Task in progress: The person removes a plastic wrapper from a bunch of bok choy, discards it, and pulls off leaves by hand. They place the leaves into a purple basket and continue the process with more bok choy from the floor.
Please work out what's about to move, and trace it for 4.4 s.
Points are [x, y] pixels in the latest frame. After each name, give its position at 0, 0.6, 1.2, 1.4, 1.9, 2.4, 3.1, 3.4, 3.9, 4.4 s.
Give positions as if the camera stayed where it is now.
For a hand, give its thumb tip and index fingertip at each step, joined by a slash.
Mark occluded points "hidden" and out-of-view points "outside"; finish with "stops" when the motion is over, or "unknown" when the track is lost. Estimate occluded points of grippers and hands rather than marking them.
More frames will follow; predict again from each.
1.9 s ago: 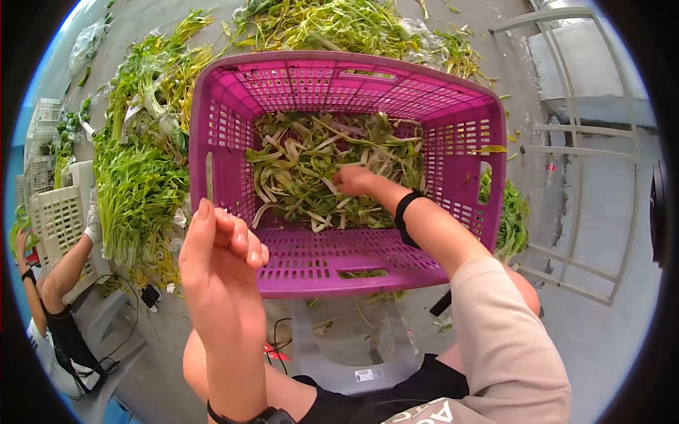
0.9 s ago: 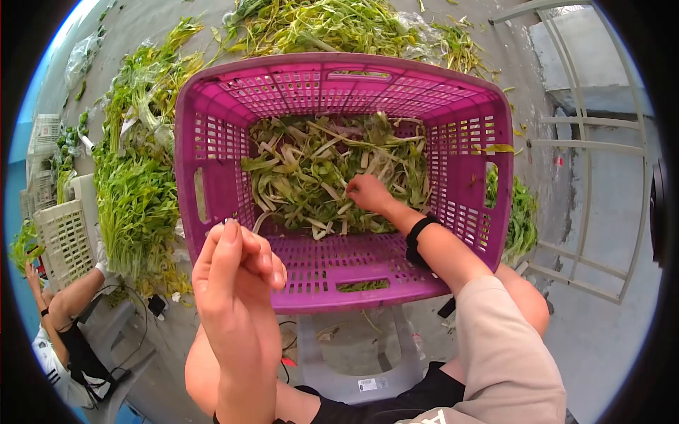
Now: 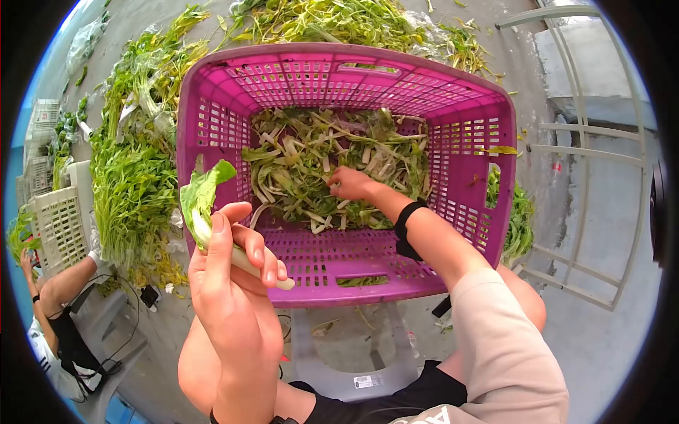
bunch of bok choy leaves: [212, 217] [240, 218] [244, 211] [268, 221] [262, 228] [256, 231] [271, 221] [266, 228] [251, 205] [357, 244]
broad pale bok choy leaf: hidden hidden hidden hidden hidden hidden hidden hidden [402, 192] [384, 244]
left hand: [216, 219]/[245, 204] [246, 209]/[272, 197] [242, 208]/[260, 206] [263, 213]/[280, 200] [263, 210]/[278, 210] [260, 202]/[278, 204] [285, 210]/[301, 216] [282, 215]/[299, 221] [291, 213]/[294, 207] [377, 249]/[372, 234]
right hand: [330, 190]/[328, 184] [329, 162]/[331, 155] [364, 158]/[359, 153] [404, 204]/[404, 203] [403, 172]/[401, 164] [308, 258]/[299, 247] [420, 213]/[412, 208] [415, 207]/[411, 199] [428, 225]/[421, 199] [429, 289]/[403, 251]

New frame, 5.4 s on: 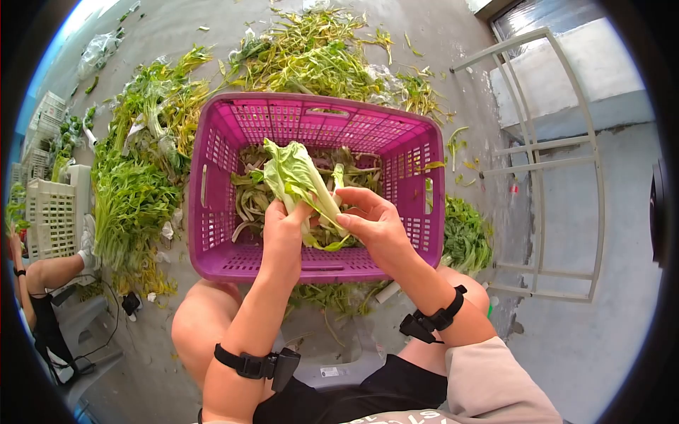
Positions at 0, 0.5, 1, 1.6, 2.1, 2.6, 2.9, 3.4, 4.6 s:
bunch of bok choy leaves: [295, 185] [296, 186] [270, 186] [301, 191] [280, 187] [222, 177] [225, 180] [194, 187] [202, 179]
left hand: [311, 193]/[314, 186] [307, 191]/[311, 186] [292, 190]/[301, 181] [312, 193]/[315, 195] [301, 194]/[302, 197] [241, 176]/[243, 177] [244, 177]/[247, 175] [206, 179]/[209, 176] [219, 177]/[222, 172]
right hand: [342, 216]/[338, 195] [334, 218]/[333, 192] [358, 193]/[352, 177] [331, 224]/[330, 220] [327, 225]/[323, 218] [460, 134]/[445, 116] [365, 173]/[355, 173] [305, 212]/[306, 212] [309, 215]/[307, 201]

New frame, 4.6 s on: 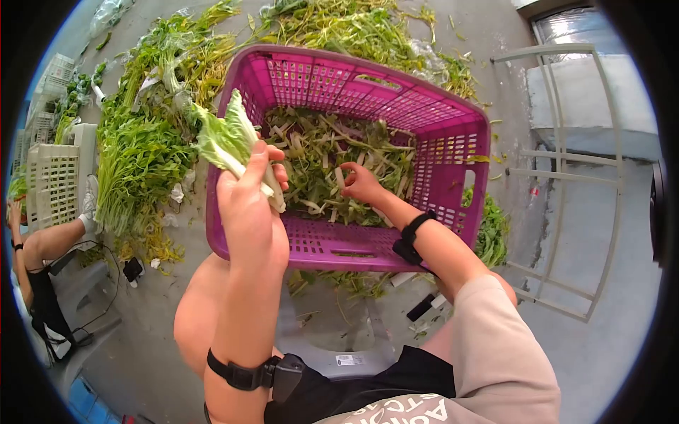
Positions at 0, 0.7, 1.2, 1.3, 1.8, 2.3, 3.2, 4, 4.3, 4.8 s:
bunch of bok choy leaves: [236, 146] [326, 179] [292, 162] [286, 159] [295, 157] [292, 162] [302, 164] [292, 164] stops
long white bok choy stalk: hidden hidden hidden hidden [379, 190] [357, 116] [314, 161] [307, 166] stops
left hand: [260, 146]/[262, 139] [341, 170]/[346, 169] unknown
right hand: [341, 190]/[339, 175] [407, 215]/[398, 195] [393, 207]/[386, 204] [388, 217]/[379, 214] [386, 185]/[381, 175] [406, 142]/[398, 126] [366, 216]/[357, 208] [367, 226]/[356, 222] [361, 227]/[354, 222] [361, 221]/[355, 213]

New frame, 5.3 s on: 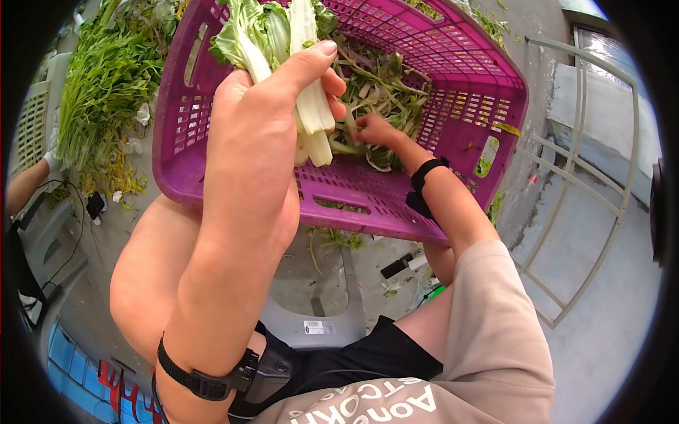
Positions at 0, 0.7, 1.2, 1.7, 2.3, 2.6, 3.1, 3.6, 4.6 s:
bunch of bok choy leaves: [281, 58] [284, 50] [442, 50] [452, 134] [397, 144] [403, 140] [373, 115] [447, 162] [223, 20]
long white bok choy stalk: [306, 61] [318, 54] hidden hidden hidden hidden hidden hidden hidden
curled green bok choy leaf: [350, 125] [379, 129] [530, 263] [496, 185] [496, 142] [409, 170] hidden hidden hidden
left hand: [329, 47]/[329, 61] [345, 49]/[342, 52] [467, 172]/[470, 118] [464, 199]/[455, 151] [419, 179]/[409, 157] [406, 153]/[418, 147] [407, 131]/[401, 133] [445, 212]/[440, 186] outside/[356, 19]
right hand: [355, 138]/[352, 130] [382, 145]/[378, 131] [564, 234]/[547, 184] [541, 160]/[521, 147] [492, 159]/[498, 141] [442, 175]/[448, 151] [447, 158]/[448, 143] [453, 177]/[417, 154] [457, 131]/[443, 124]

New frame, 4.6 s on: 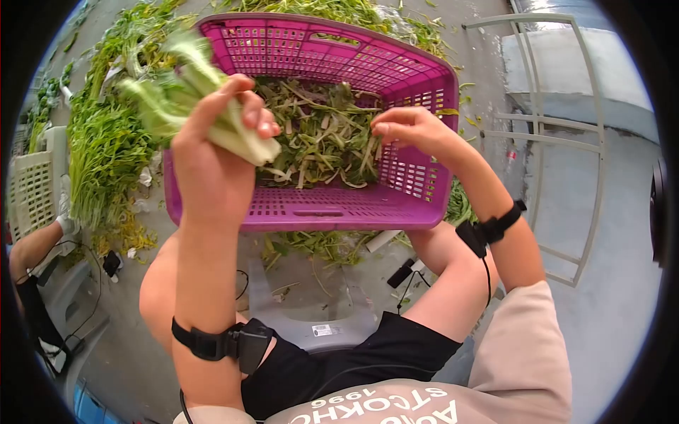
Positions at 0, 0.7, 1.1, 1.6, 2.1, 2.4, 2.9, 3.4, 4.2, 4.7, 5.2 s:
bunch of bok choy leaves: [202, 104] [212, 109] [229, 105] [216, 120] [259, 122] [274, 112] [291, 117] [234, 117] [322, 152] [348, 150] [355, 176]
leafy bok choy stalks: hidden hidden hidden [371, 135] [373, 145] [375, 159] [396, 124] [369, 164] [381, 169] [358, 209] [380, 201]
left hand: [230, 85]/[256, 86] [231, 88]/[242, 102] [250, 90]/[261, 103] [257, 104]/[268, 112] [311, 124]/[310, 130] [312, 112]/[316, 113] [335, 126]/[335, 124] [284, 103]/[288, 108] [347, 174]/[344, 175] [366, 185]/[358, 165] [386, 219]/[384, 197]
right hand: [378, 126]/[372, 126] [366, 167]/[368, 164] [358, 166]/[361, 161] [381, 157]/[370, 135] [385, 171]/[361, 120] [397, 187]/[358, 143] [381, 154]/[382, 135] [377, 186]/[374, 174] [390, 184]/[389, 163] [378, 215]/[359, 199] [388, 210]/[381, 196]

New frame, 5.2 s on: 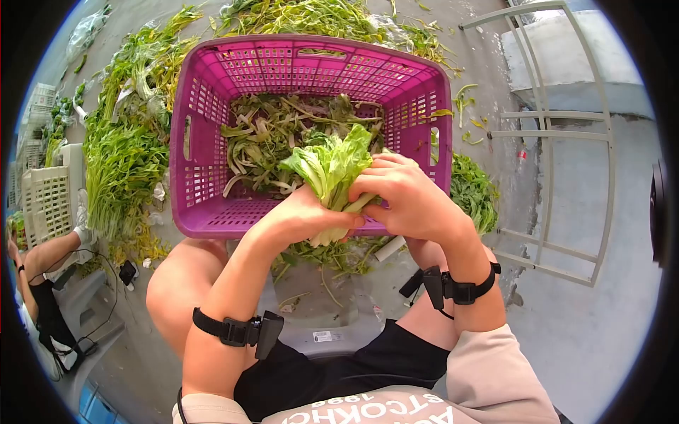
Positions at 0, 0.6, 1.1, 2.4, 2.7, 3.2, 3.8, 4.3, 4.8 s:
bunch of bok choy leaves: [332, 180] [245, 113] [164, 123] [116, 167] [133, 155] [230, 133] [253, 117] [209, 119] [254, 121]
slender green bok choy leaf: hidden hidden hidden [256, 143] [283, 140] [352, 138] [321, 125] [270, 115] [313, 118]
left hand: [364, 221]/[364, 200] [267, 128]/[281, 115] [165, 121]/[179, 101] [101, 162]/[114, 145] [135, 139]/[147, 131] [262, 128]/[262, 127] [307, 124]/[299, 109] [253, 110]/[245, 100] [292, 119]/[294, 111]
right hand: [368, 212]/[358, 198] [426, 109]/[424, 104] [320, 104]/[321, 105] [265, 147]/[266, 142] [280, 143]/[281, 136] [371, 143]/[379, 130] [353, 157]/[351, 124] [381, 127]/[381, 117] [330, 169]/[329, 139]

